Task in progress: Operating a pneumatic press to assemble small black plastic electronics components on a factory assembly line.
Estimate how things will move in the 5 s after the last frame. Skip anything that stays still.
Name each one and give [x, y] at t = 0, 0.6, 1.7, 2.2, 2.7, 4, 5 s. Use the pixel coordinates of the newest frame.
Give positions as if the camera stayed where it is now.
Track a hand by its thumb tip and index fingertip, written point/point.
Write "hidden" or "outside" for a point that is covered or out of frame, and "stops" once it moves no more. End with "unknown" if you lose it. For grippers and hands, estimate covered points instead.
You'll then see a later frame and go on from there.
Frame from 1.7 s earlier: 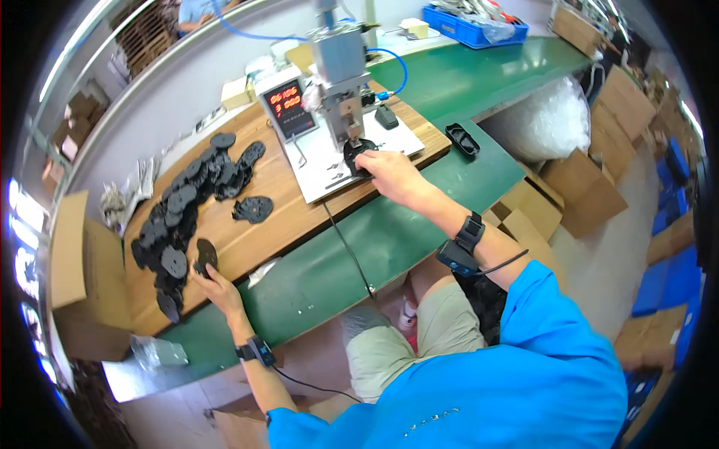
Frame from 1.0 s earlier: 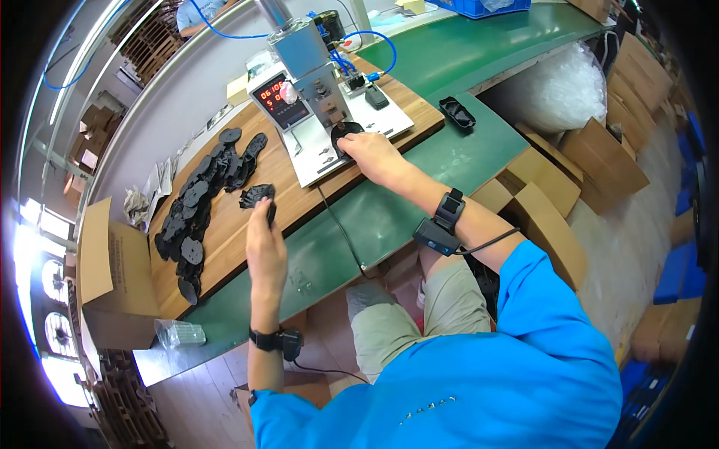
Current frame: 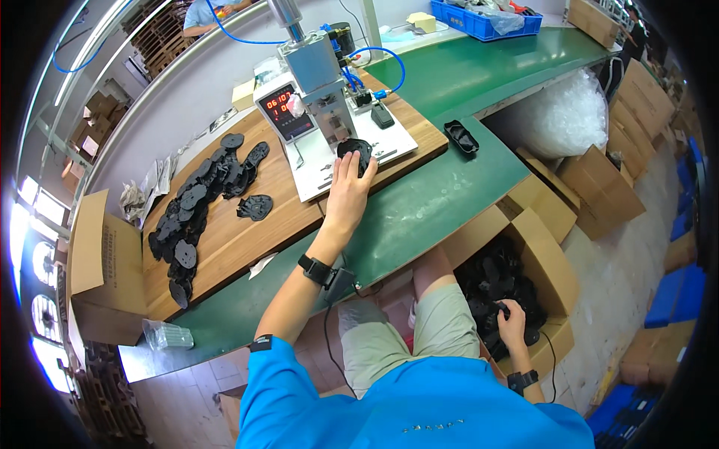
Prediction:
black plastic mouse base: [255, 207] [255, 207] [255, 207] [267, 223] [278, 218] [347, 160] [350, 158]
left hand: [352, 183]/[370, 156] [353, 180]/[369, 156] [313, 186]/[308, 159] [270, 246]/[266, 226] [281, 238]/[282, 210] [353, 185]/[359, 148] [279, 235]/[265, 218]
right hand: [501, 311]/[500, 303] [496, 307]/[495, 300] [369, 177]/[359, 166] [368, 177]/[356, 167] [365, 169]/[356, 164] [399, 204]/[388, 179] [366, 167]/[355, 159]

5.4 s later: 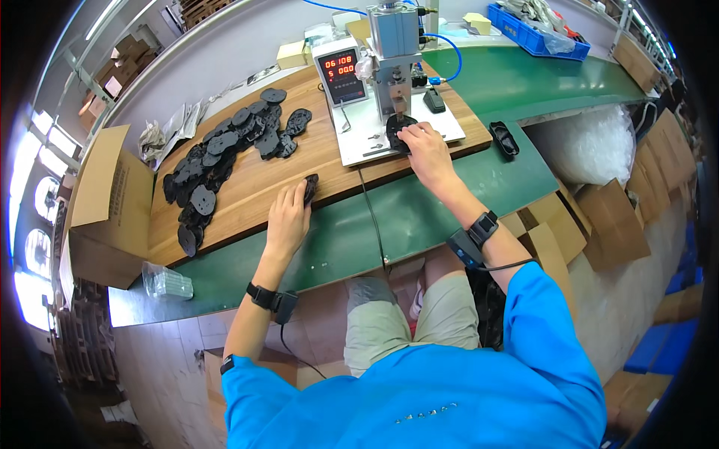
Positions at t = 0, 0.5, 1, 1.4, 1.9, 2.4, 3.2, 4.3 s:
black plastic mouse base: [400, 132] [473, 191] [505, 279] [497, 251] [503, 284] hidden hidden hidden
black plastic mouse base: [310, 189] [402, 135] [407, 131] [401, 129] [403, 131] [403, 130] [401, 133] [505, 259]
black plastic mouse base: hidden hidden hidden hidden hidden hidden [313, 182] [404, 130]
left hand: [309, 208]/[305, 181] [397, 155]/[410, 137] [403, 152]/[413, 132] [400, 149]/[406, 129] [400, 150]/[409, 131] [405, 155]/[407, 115] [319, 204]/[317, 183] [400, 152]/[417, 133]
right hand: [411, 144]/[401, 136] [481, 210]/[477, 189] [500, 298]/[502, 283] [492, 276]/[492, 260] [499, 304]/[506, 292] [423, 167]/[418, 137] [413, 156]/[404, 142] [506, 267]/[508, 253]

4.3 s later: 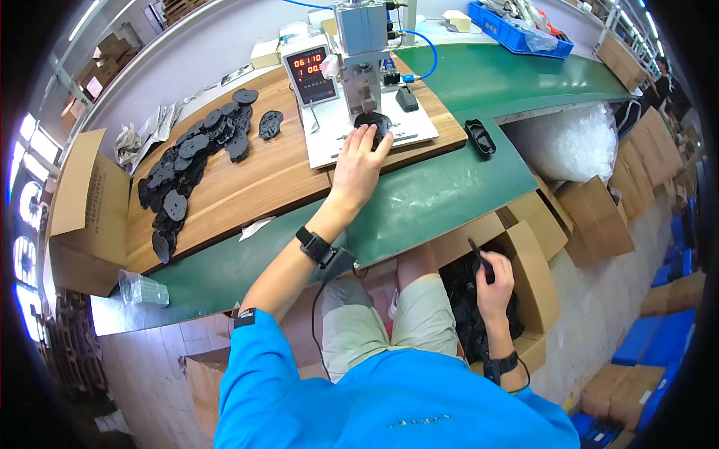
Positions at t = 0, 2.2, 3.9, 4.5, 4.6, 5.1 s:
black plastic mouse base: [270, 125] [292, 170] [369, 132] stops
black plastic mouse base: [237, 147] [237, 147] [237, 147] [234, 147] [234, 145] [280, 181]
left hand: [369, 153]/[386, 132] [290, 195]/[297, 168] [361, 160]/[379, 130] [236, 139]/[211, 149] [242, 144]/[221, 153] [284, 198]/[286, 183]
right hand: [482, 268]/[484, 254] [371, 149]/[368, 145] [434, 221]/[435, 199] [381, 151]/[373, 138] stops

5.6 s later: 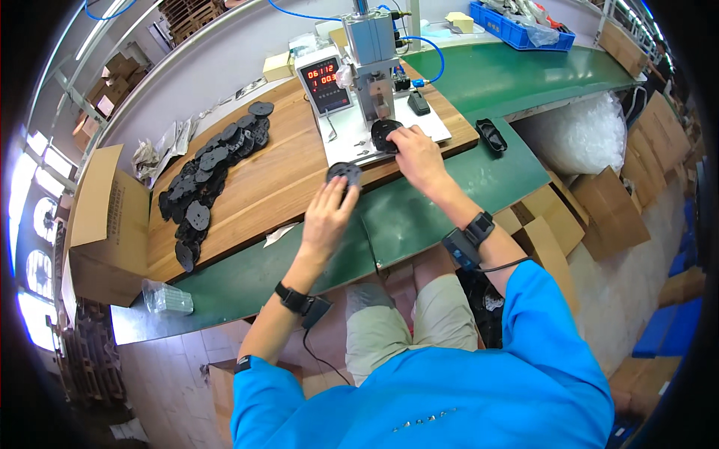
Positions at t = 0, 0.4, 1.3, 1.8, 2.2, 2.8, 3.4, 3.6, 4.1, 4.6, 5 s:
black plastic mouse base: [386, 136] [472, 230] hidden hidden hidden hidden hidden hidden hidden hidden hidden
black plastic mouse base: [343, 178] [386, 137] [388, 133] [386, 140] [388, 139] [388, 138] [387, 139] [384, 136] [494, 300] [496, 306] hidden
black plastic mouse base: [184, 256] [184, 256] [184, 256] [184, 256] [193, 250] [227, 214] [298, 201] [326, 175] [391, 135] [388, 134] [386, 138]
left hand: [343, 203]/[352, 183] [383, 163]/[399, 142] [391, 162]/[400, 125] [211, 243]/[191, 235] [204, 257]/[185, 243] [208, 213]/[207, 201] [306, 218]/[300, 192] [323, 197]/[333, 170] [389, 157]/[397, 138] [386, 158]/[393, 138] [384, 158]/[387, 133]
right hand: [402, 151]/[395, 140] [477, 245]/[478, 228] [411, 164]/[402, 138] [411, 156]/[399, 140] [411, 156]/[401, 141] [408, 154]/[398, 143] [405, 155]/[395, 143] [401, 150]/[396, 137] [493, 304]/[496, 296] [500, 314]/[502, 306] [441, 216]/[437, 192]

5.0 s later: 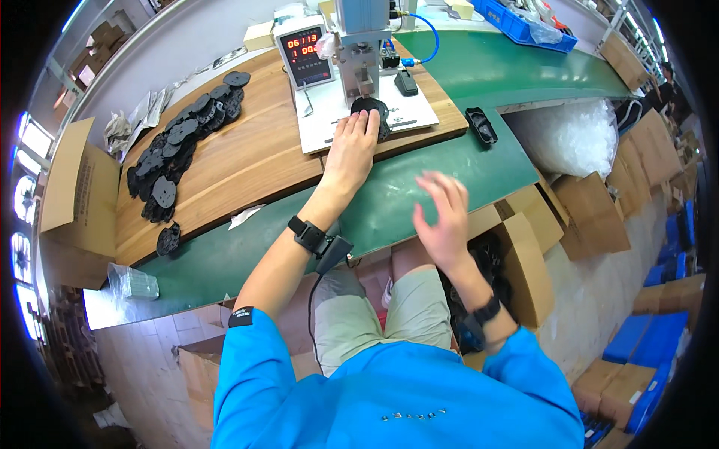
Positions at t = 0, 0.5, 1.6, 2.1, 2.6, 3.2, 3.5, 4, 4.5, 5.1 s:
black plastic mouse base: [371, 117] [374, 118] [372, 117] [457, 186] [476, 272] [470, 273] [467, 271] [472, 289] hidden hidden
black plastic mouse base: [169, 239] [169, 239] [281, 168] [374, 120] [377, 114] [375, 114] [375, 113] [374, 112] [458, 263] [496, 308]
left hand: [367, 138]/[373, 111] [330, 154]/[325, 119] [272, 191]/[276, 168] [362, 141]/[378, 123] [374, 138]/[383, 119] [370, 138]/[379, 118] [372, 139]/[380, 117] [370, 136]/[377, 116] [440, 291]/[467, 267] [172, 187]/[145, 194]
right hand: [423, 207]/[422, 181] [393, 137]/[383, 118] [382, 138]/[376, 127] [458, 201]/[460, 184] [476, 280]/[479, 271] [471, 279]/[472, 271] [468, 279]/[469, 271] [476, 289]/[481, 279] [475, 264]/[460, 253] [500, 297]/[502, 298]

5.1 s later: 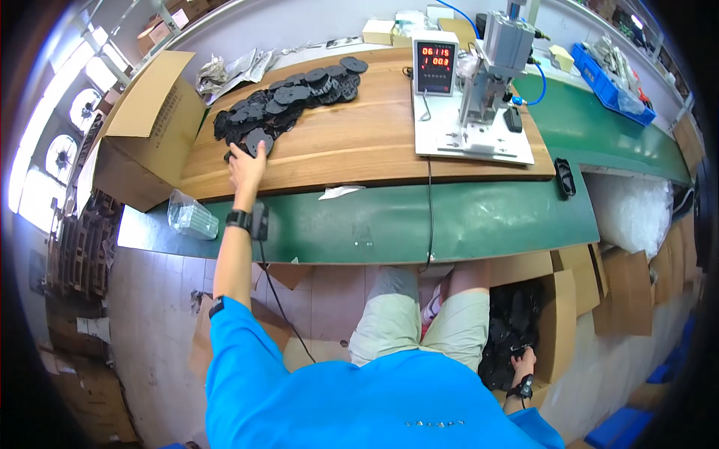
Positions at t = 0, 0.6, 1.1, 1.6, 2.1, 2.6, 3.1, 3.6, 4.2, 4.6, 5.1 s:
black plastic mouse base: [257, 141] [277, 141] [399, 209] [472, 172] [486, 152] [483, 143] [484, 139] [482, 139] [482, 140] [484, 144] [483, 157]
black plastic mouse base: hidden hidden [369, 207] [348, 144] [351, 151] stops
left hand: [262, 142]/[229, 140] [270, 152]/[261, 139] [375, 219]/[380, 194] [344, 158]/[336, 143] [349, 169]/[337, 151] [351, 172]/[343, 152] [350, 172]/[344, 153] [352, 173]/[346, 152] [355, 177]/[354, 156] stops
right hand: [524, 342]/[526, 344] [514, 269]/[511, 262] [411, 213]/[411, 182] [480, 185]/[488, 177] [489, 173]/[485, 158] [488, 165]/[482, 150] [486, 162]/[480, 150] [485, 162]/[480, 148] [485, 165]/[480, 150] [485, 162]/[480, 153] [486, 184]/[480, 169]

